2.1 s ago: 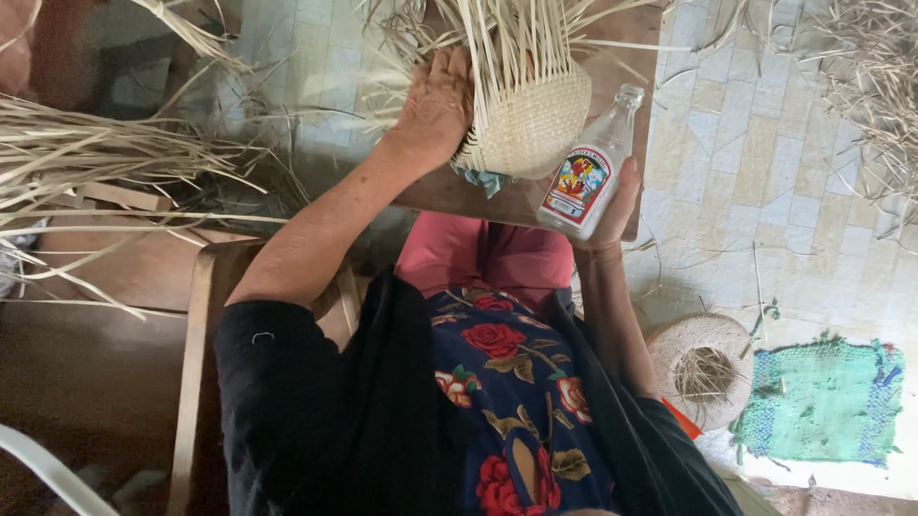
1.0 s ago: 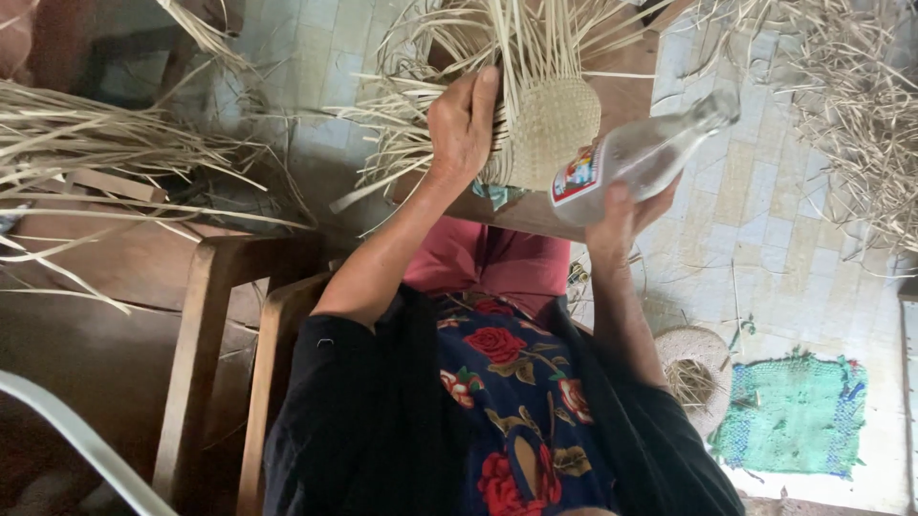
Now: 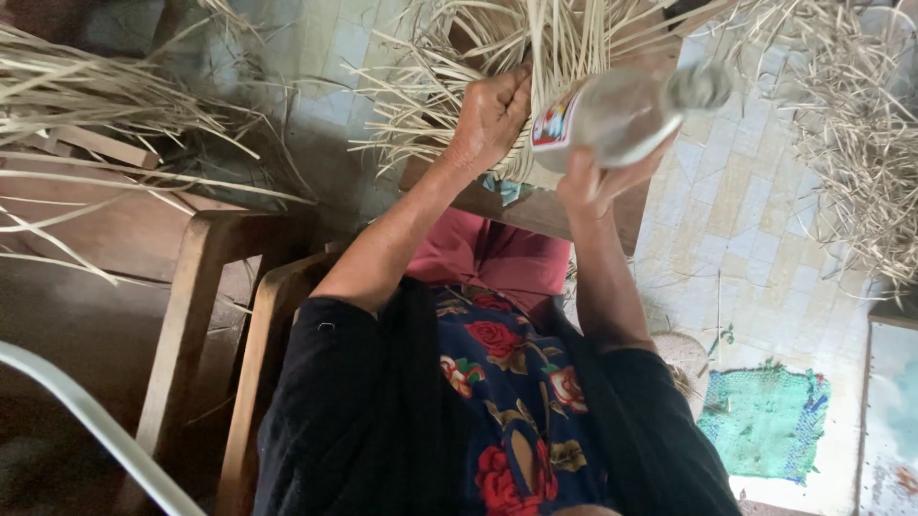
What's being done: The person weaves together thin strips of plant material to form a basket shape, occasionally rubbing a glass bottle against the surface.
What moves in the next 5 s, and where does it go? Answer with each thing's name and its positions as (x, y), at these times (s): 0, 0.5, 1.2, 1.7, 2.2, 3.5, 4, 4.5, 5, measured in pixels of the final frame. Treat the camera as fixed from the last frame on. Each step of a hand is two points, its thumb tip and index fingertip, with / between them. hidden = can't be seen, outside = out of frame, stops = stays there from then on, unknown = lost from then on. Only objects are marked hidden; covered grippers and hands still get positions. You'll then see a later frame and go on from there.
clear glass bottle with red label: (617, 118) (598, 150) (585, 190) (606, 153) (624, 72) (615, 200) (634, 163) (639, 93) (638, 80)
partly woven straw basket: (545, 92) (551, 96) (554, 96) (551, 93) (540, 90) (547, 120) (545, 117) (541, 113) (543, 121)
left hand: (529, 80)/(516, 116) (528, 80)/(512, 118) (527, 76)/(503, 111) (526, 74)/(501, 106) (525, 79)/(505, 113) (518, 93)/(489, 124) (515, 95)/(490, 126) (517, 96)/(487, 124) (513, 101)/(483, 129)
right hand: (591, 120)/(615, 141) (559, 172)/(641, 131) (585, 223)/(573, 149) (582, 184)/(615, 127) (591, 106)/(668, 113) (627, 223)/(655, 176) (600, 173)/(666, 165) (610, 125)/(681, 106) (630, 108)/(691, 77)

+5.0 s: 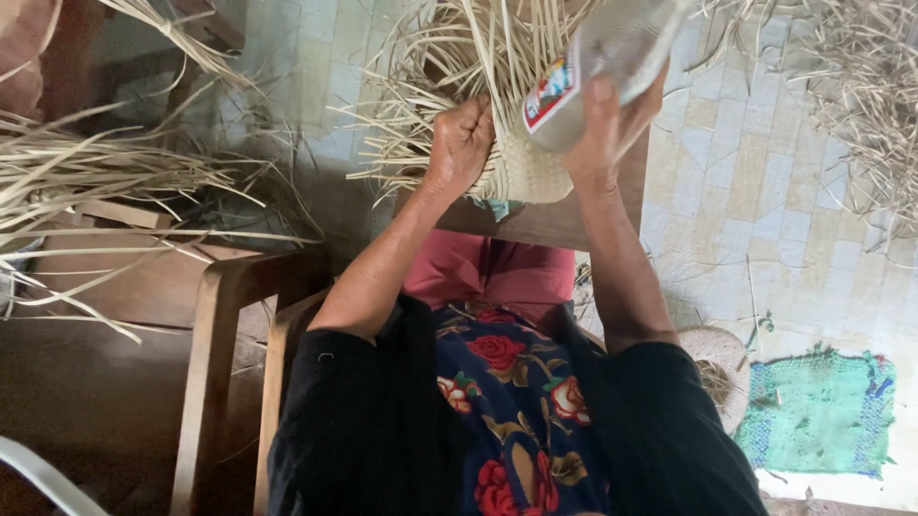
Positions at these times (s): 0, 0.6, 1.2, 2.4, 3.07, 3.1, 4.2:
clear glass bottle with red label: (605, 63) (608, 77) (632, 96) (653, 113) (659, 125) (653, 123) (632, 115)
right hand: (600, 92)/(662, 51) (588, 86)/(664, 65) (620, 123)/(677, 103) (633, 129)/(684, 101) (645, 153)/(696, 104) (641, 131)/(697, 91) (610, 133)/(670, 79)

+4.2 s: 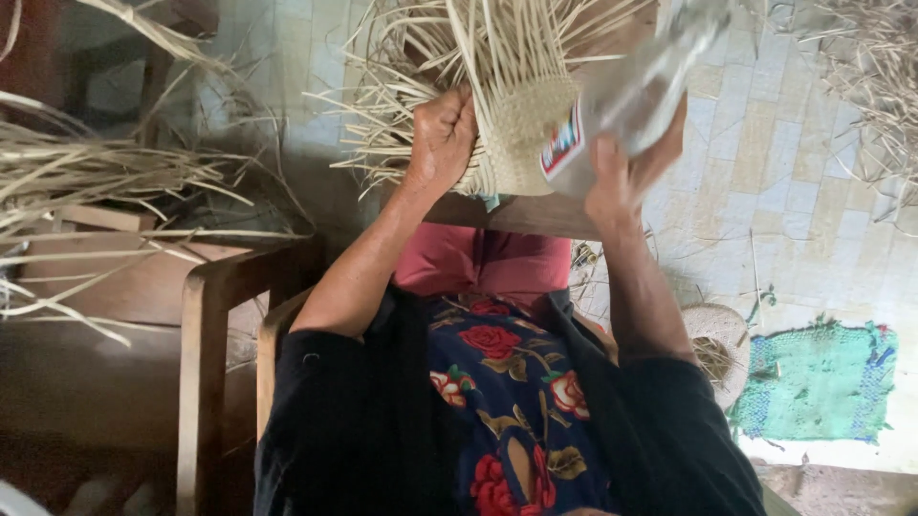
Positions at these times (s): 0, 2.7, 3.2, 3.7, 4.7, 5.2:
clear glass bottle with red label: (628, 106) (548, 166) (558, 175) (593, 157) (621, 159) (647, 111)
partly woven straw basket: (511, 112) (520, 79) (522, 84) (525, 87) (522, 103) (518, 103)
left hand: (471, 95)/(448, 129) (487, 60)/(470, 102) (485, 63)/(467, 99) (491, 67)/(468, 106) (480, 82)/(462, 117) (480, 83)/(461, 120)
right hand: (605, 126)/(670, 65) (553, 172)/(580, 132) (556, 184)/(583, 137) (557, 177)/(644, 129) (597, 175)/(673, 137) (609, 139)/(682, 118)

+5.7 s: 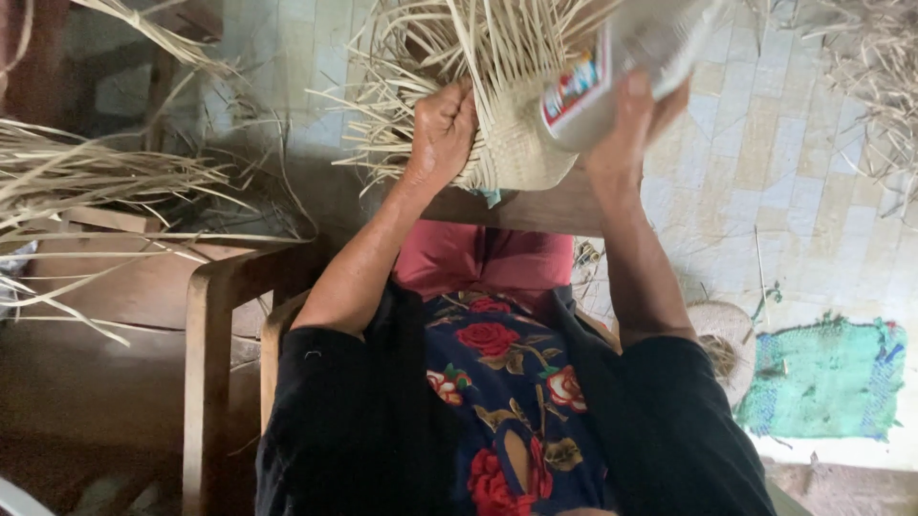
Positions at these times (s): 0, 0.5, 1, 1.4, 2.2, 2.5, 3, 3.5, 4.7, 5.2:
clear glass bottle with red label: (628, 63) (622, 43) (610, 60) (601, 73) (624, 107) (561, 114) (726, 187) (643, 228) hidden hidden
partly woven straw basket: (511, 106) (510, 113) (506, 107) (503, 111) (503, 103) (502, 91) (488, 131) (472, 147) (505, 95) (538, 91)
left hand: (472, 89)/(452, 123) (473, 95)/(456, 131) (468, 89)/(449, 123) (472, 93)/(457, 126) (472, 80)/(462, 118) (469, 78)/(459, 112) (429, 95)/(425, 108) (419, 91)/(408, 112) (460, 76)/(443, 111) (487, 79)/(499, 89)
right hand: (633, 83)/(688, 63) (662, 40)/(677, 8) unknown

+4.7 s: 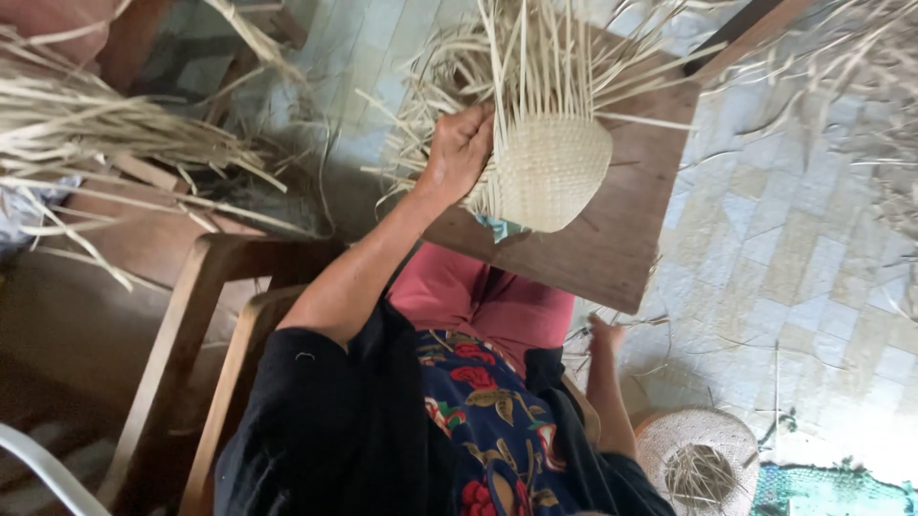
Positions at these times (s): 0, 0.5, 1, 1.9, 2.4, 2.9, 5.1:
partly woven straw basket: (534, 143) (565, 146) (573, 155) (574, 147) (585, 158) (579, 161) (569, 122)
left hand: (493, 116)/(471, 144) (519, 124)/(528, 136) (570, 117)/(528, 140) (580, 273)/(574, 296) (537, 328)/(557, 315) (504, 168)/(532, 157) (499, 93)/(498, 114)
right hand: (589, 321)/(612, 320) (663, 219)/(679, 195) (578, 178)/(595, 136) (595, 145)/(629, 98) (617, 224)/(523, 232) (623, 210)/(529, 217) (664, 136)/(628, 94)

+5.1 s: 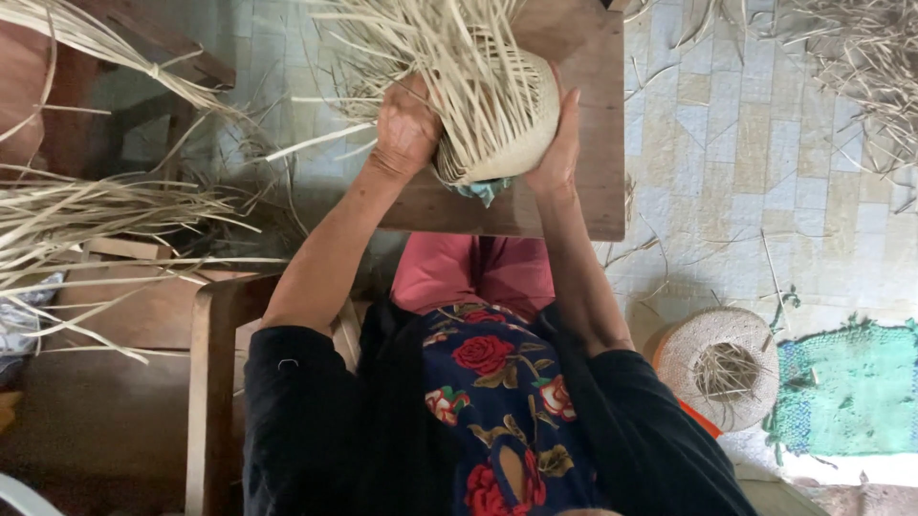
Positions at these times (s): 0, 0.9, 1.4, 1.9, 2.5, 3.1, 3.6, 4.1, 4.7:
partly woven straw basket: (485, 100) (473, 138) (479, 144) (481, 100) (497, 111) (520, 99) (510, 99) (462, 103) (482, 118)
left hand: (415, 90)/(419, 110) (419, 138)/(422, 150) (417, 127)/(423, 136) (366, 150)/(360, 87) (457, 145)/(439, 152) (458, 144)/(438, 161) (450, 141)/(430, 157) (469, 162)/(450, 162) (476, 156)/(467, 167)
right hand: (576, 90)/(532, 59) (556, 134)/(502, 124) (552, 126)/(500, 112) (556, 77)/(510, 51) (580, 93)/(537, 64) (537, 108)/(608, 62) (494, 152)/(563, 84) (428, 106)/(485, 66) (467, 149)/(469, 131)

